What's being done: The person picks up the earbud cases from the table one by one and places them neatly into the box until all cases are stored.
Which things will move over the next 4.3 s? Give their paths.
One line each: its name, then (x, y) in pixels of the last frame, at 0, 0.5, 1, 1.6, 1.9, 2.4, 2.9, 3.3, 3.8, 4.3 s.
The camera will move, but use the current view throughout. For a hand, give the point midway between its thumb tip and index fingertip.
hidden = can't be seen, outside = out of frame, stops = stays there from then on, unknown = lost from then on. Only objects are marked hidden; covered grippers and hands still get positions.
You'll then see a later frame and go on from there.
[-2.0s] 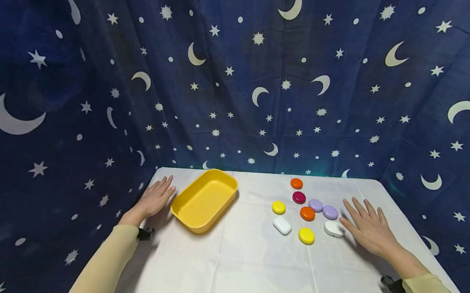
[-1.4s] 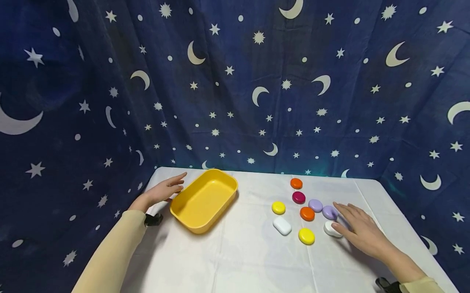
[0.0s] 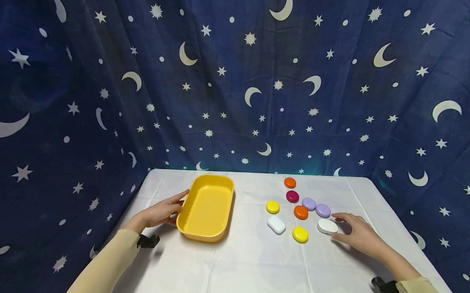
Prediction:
yellow plastic box: (206, 208) (220, 210) (229, 213) stops
white oval earbud case: (328, 226) (328, 226) (328, 226) (328, 226) (328, 226) (328, 225) (325, 217) (305, 206) (275, 198) (255, 194)
left hand: (187, 201) (200, 206) (208, 206) (209, 202) stops
right hand: (335, 228) (334, 229) (333, 229) (331, 228) (330, 228) (330, 228) (327, 219) (307, 209) (277, 201) (257, 197)

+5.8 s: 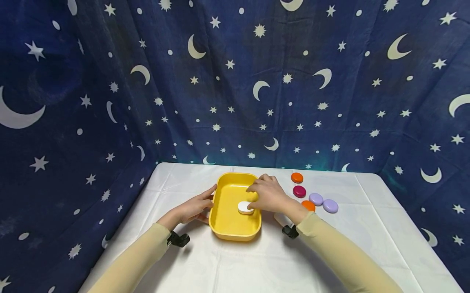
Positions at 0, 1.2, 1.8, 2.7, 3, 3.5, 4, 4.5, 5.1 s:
right hand: (249, 201) (296, 190) (322, 188) (332, 195) (332, 199) (332, 204) stops

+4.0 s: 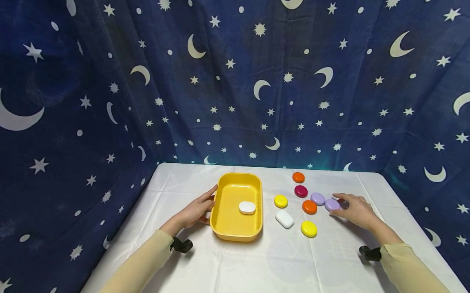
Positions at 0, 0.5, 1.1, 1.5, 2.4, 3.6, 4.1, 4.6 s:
lavender round earbud case: (333, 205) (333, 205) (333, 205) (333, 205) (315, 187) (244, 194) (232, 202) (231, 206)
right hand: (335, 206) (335, 207) (334, 207) (334, 208) (316, 189) (245, 197) (234, 206) (232, 206)

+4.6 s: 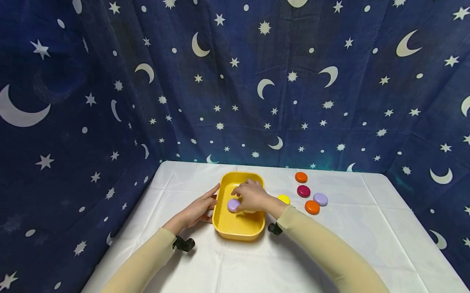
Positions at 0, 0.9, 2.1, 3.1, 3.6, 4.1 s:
right hand: (234, 205) (247, 195) (305, 187) (324, 194) (325, 199) (323, 201)

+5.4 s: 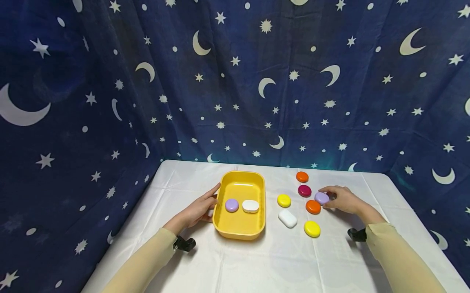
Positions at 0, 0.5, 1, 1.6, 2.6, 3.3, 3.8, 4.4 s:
lavender round earbud case: (322, 198) (313, 186) (287, 181) (261, 185) (253, 191) (254, 195) stops
right hand: (323, 200) (315, 187) (288, 183) (262, 187) (252, 192) (261, 184) (277, 183) (299, 190)

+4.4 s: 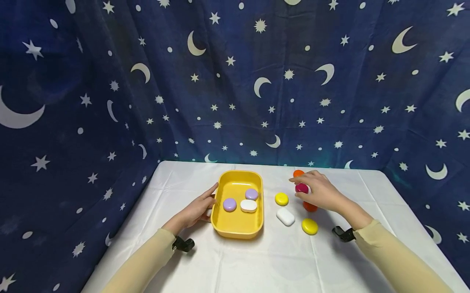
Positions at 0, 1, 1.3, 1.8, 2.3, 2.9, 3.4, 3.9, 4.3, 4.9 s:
yellow round earbud case: (310, 226) (310, 226) (310, 226) (310, 226) (309, 226) (310, 226) (307, 214) (282, 199) (265, 192) (246, 189)
right hand: (296, 189) (312, 215) (311, 222) (311, 229) (310, 229) (310, 230) (308, 216) (284, 201) (267, 193) (247, 192)

